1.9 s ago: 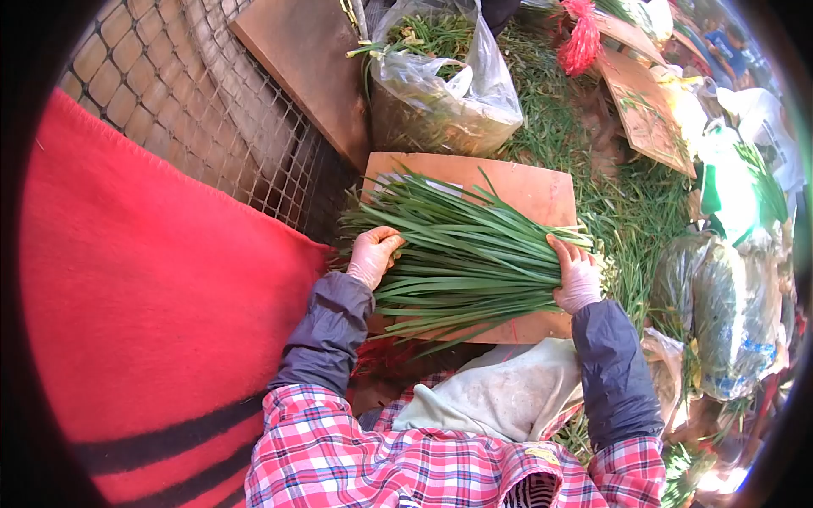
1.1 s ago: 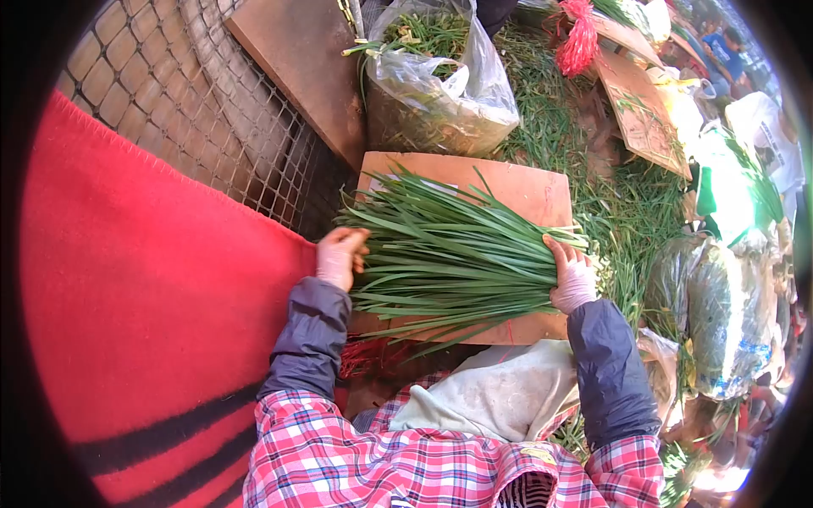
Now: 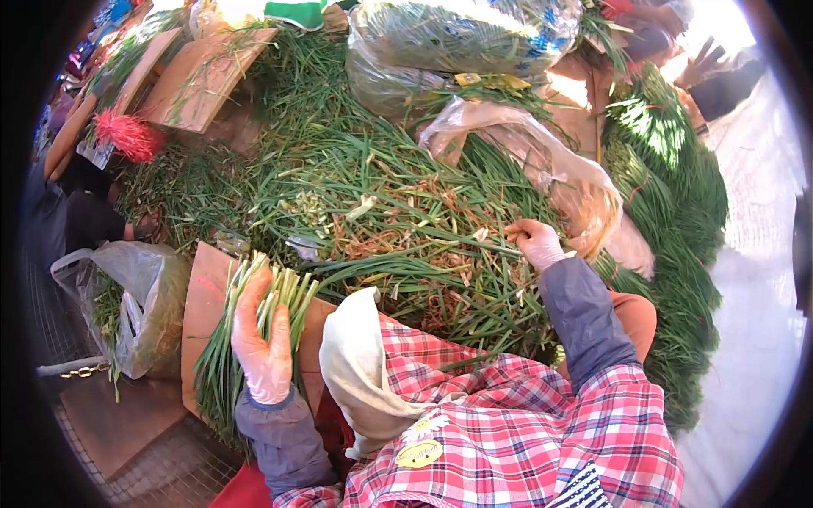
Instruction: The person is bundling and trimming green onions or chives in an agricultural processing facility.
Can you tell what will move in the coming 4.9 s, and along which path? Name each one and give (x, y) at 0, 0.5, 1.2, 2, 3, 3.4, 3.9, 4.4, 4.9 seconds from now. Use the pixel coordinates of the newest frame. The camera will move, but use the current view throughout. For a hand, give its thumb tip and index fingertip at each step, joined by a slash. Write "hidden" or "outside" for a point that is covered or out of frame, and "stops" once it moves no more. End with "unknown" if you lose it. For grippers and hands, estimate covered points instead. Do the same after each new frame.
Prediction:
bunch of green chives: (235, 349) (235, 349) (235, 349) (235, 349) (227, 356) (234, 368) (230, 368) (229, 376) (227, 375)
red plastic tie string: (325, 376) (325, 376) (325, 376) (325, 376) (325, 376) (325, 376) (311, 370) (297, 364) (288, 333)
single chive stalk: hidden (411, 261) (446, 272) (180, 390) hidden hidden hidden hidden hidden
left hand: (279, 311)/(264, 278) (344, 331)/(337, 304) (432, 300)/(445, 259) (195, 400)/(182, 385) (265, 349)/(204, 318) (287, 370)/(217, 332) (270, 362)/(211, 321) (283, 389)/(216, 345) (272, 374)/(214, 339)
right hand: (518, 234)/(506, 230) (452, 256)/(454, 241) (487, 279)/(481, 279) (455, 273)/(442, 255) (256, 250)/(254, 265) (331, 332)/(327, 331) (312, 377)/(309, 376) (317, 375)/(310, 375) (298, 334)/(296, 333)

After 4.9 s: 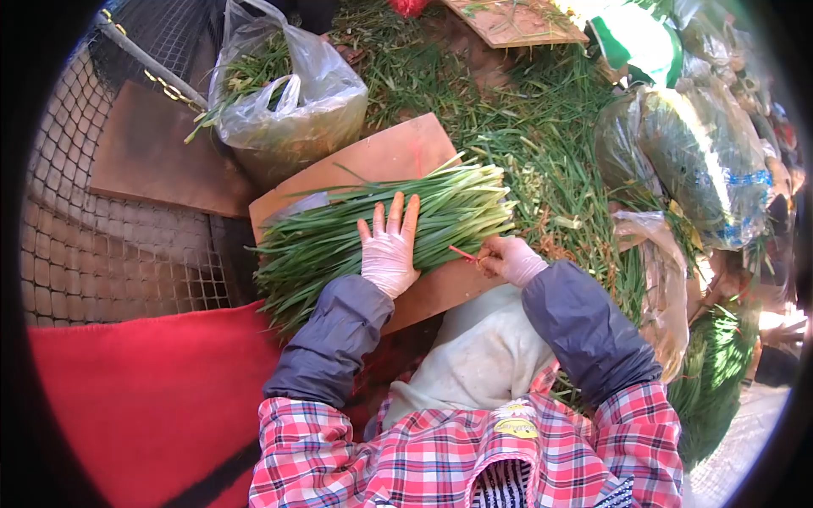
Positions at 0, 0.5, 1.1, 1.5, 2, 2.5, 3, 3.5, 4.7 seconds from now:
bunch of green chives: (381, 235) (389, 232) (406, 230) (406, 238) (404, 245) (405, 241) (405, 242) (375, 233) (373, 234)
red plastic tie string: (467, 255) (411, 164) (433, 196) (430, 180) (427, 184) (425, 181) (431, 187) (427, 201) (434, 234)
left hand: (414, 271)/(411, 198) (416, 267)/(415, 197) (420, 174)/(406, 172) (429, 184)/(424, 181) (429, 189)/(428, 184) (427, 187)/(424, 182) (424, 188)/(426, 188) (451, 225)/(451, 227) (430, 243)/(412, 199)
right hand: (480, 265)/(477, 262) (428, 212)/(430, 207) (442, 205)/(444, 198) (438, 193)/(447, 194) (435, 191)/(444, 193) (433, 193)/(444, 193) (430, 192)/(439, 193) (460, 246)/(442, 179) (439, 292)/(430, 288)

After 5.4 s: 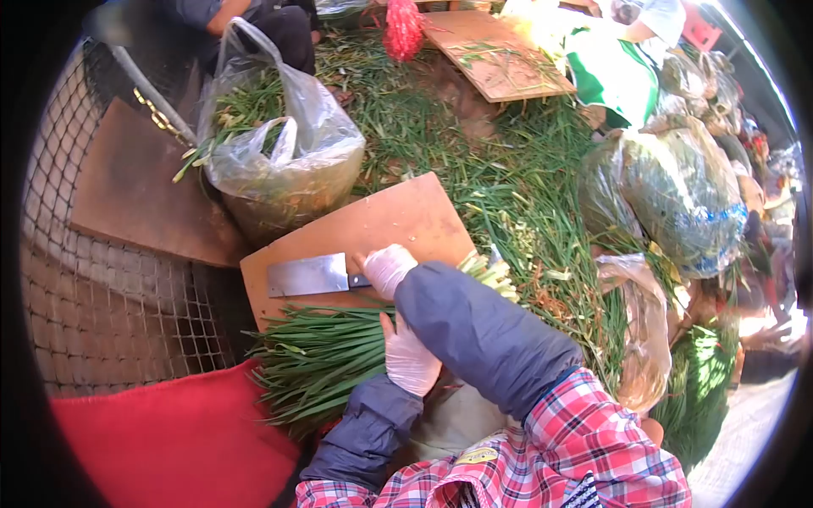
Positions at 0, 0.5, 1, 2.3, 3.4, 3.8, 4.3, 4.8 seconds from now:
bunch of green chives: (368, 345) (405, 319) (406, 321) (393, 321) (357, 325) (362, 376) (472, 361) (594, 415)
red plastic tie string: (434, 318) (424, 330) hidden (433, 350) (387, 326) (359, 398) (458, 330) (613, 388)
black-handled cleaver: (324, 274) (556, 191) (541, 238) (489, 259) (436, 273) (366, 263) (323, 275) (323, 275)
left hand: (450, 335)/(432, 295) (409, 313)/(367, 236) (461, 332)/(470, 259) (455, 323)/(438, 246) (382, 337)/(352, 281) (352, 408)/(344, 343) (449, 355)/(471, 311) (609, 411)/(622, 335)
right hand: (379, 277)/(363, 254) (558, 271)/(562, 237) (543, 310)/(546, 280) (505, 307)/(511, 294) (473, 302)/(474, 294) (427, 273)/(419, 259) (524, 397)/(530, 324) (695, 403)/(720, 395)

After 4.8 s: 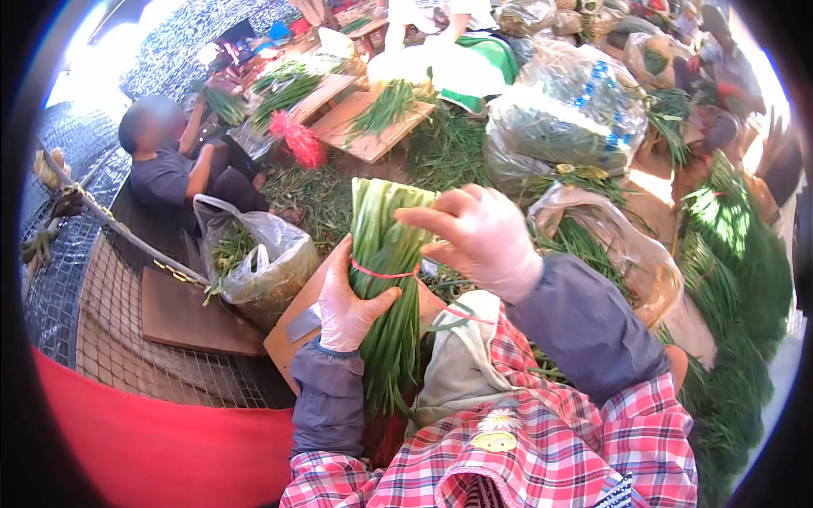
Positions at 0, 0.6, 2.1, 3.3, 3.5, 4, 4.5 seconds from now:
bunch of green chives: (387, 298) (337, 241) (457, 295) (462, 242) (457, 240) (444, 239) (449, 233)
red plastic tie string: (385, 274) (325, 224) (334, 310) (356, 279) (355, 281) (340, 279) (341, 277)
left hand: (396, 291)/(352, 242) (322, 249)/(283, 209) (361, 322)/(374, 298) (371, 283)/(386, 269) (371, 286)/(386, 272) (357, 290)/(372, 277) (360, 289)/(373, 273)
right hand: (434, 242)/(412, 220) (559, 242)/(560, 199) (560, 293)/(565, 282) (588, 255)/(585, 243) (622, 226)/(617, 219) (560, 215)/(552, 206) (566, 245)/(562, 228)

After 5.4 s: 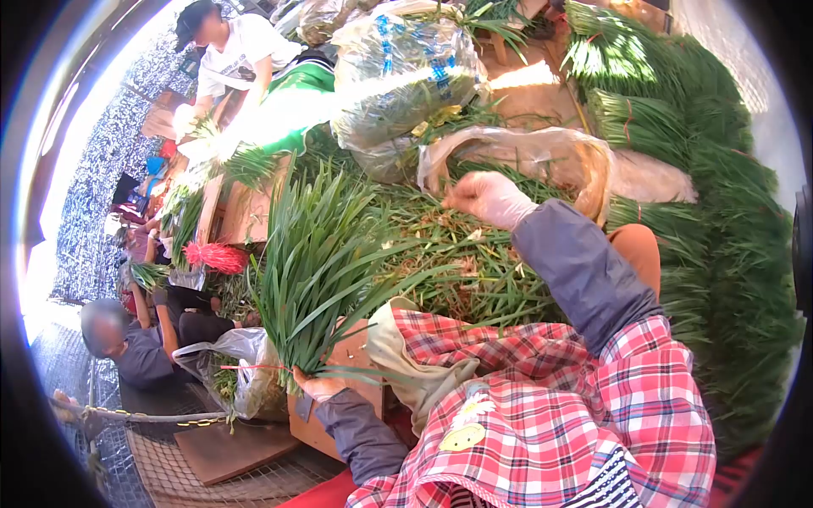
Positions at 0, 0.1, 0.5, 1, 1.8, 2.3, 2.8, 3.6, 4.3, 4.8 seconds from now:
bunch of green chives: (320, 279) (316, 279) (318, 278) (316, 278) (300, 289) (305, 284) (306, 281) (301, 278) (315, 265) (336, 206)
red plastic tie string: (273, 368) (272, 368) (266, 367) (267, 368) (265, 376) (267, 371) (269, 361) (269, 362) (272, 347) (275, 275)
left hand: (293, 367)/(296, 349) (292, 369)/(295, 352) (290, 366)/(295, 350) (291, 367)/(294, 350) (292, 376)/(295, 359) (291, 370)/(294, 352) (286, 360)/(290, 340) (280, 359)/(286, 339) (287, 344)/(287, 323) (308, 272)/(307, 237)
right hand: (451, 206)/(453, 203) (423, 195)/(419, 185) (376, 199)/(368, 200) (389, 234)/(377, 219) (341, 214)/(339, 202) (364, 227)/(362, 218) (411, 223)/(404, 208) (415, 263)/(404, 253) (431, 284)/(427, 267) (451, 235)/(435, 89)

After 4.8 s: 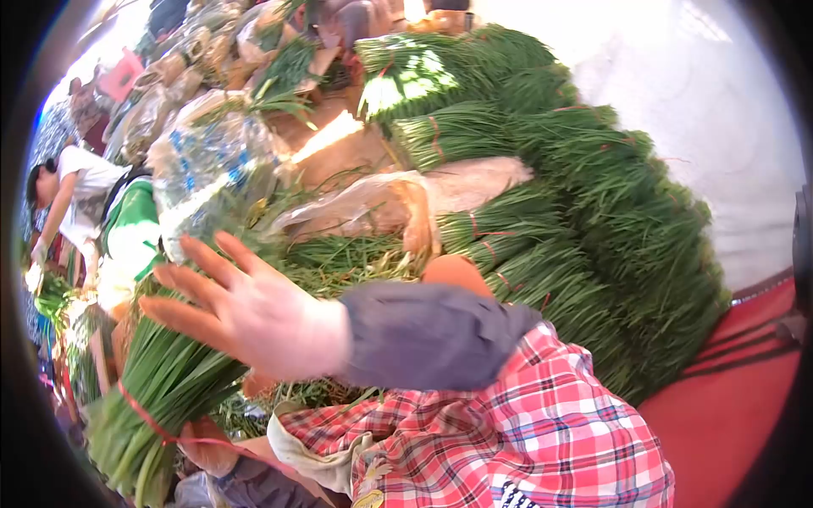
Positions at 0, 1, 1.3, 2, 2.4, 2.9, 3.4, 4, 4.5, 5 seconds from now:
bunch of green chives: (178, 362) (472, 196) (471, 189) (473, 187) hidden hidden hidden hidden hidden hidden
red plastic tie string: (165, 438) (466, 207) (463, 204) (456, 199) hidden hidden hidden hidden hidden hidden
left hand: (187, 426)/(172, 394) (308, 292)/(302, 279) (304, 296)/(297, 283) (238, 397)/(240, 396) (369, 499)/(368, 501) (374, 492)/(376, 494) (368, 492)/(369, 493) (370, 505)/(369, 505) outside (252, 504)/(249, 503)
right hand: (244, 380)/(157, 290) (478, 188)/(476, 185) (479, 184)/(474, 177) (463, 229)/(460, 225) (333, 261)/(326, 257) (345, 354)/(340, 350) (343, 364)/(340, 359) (353, 373)/(347, 369) (341, 374)/(337, 368) (344, 375)/(343, 368)

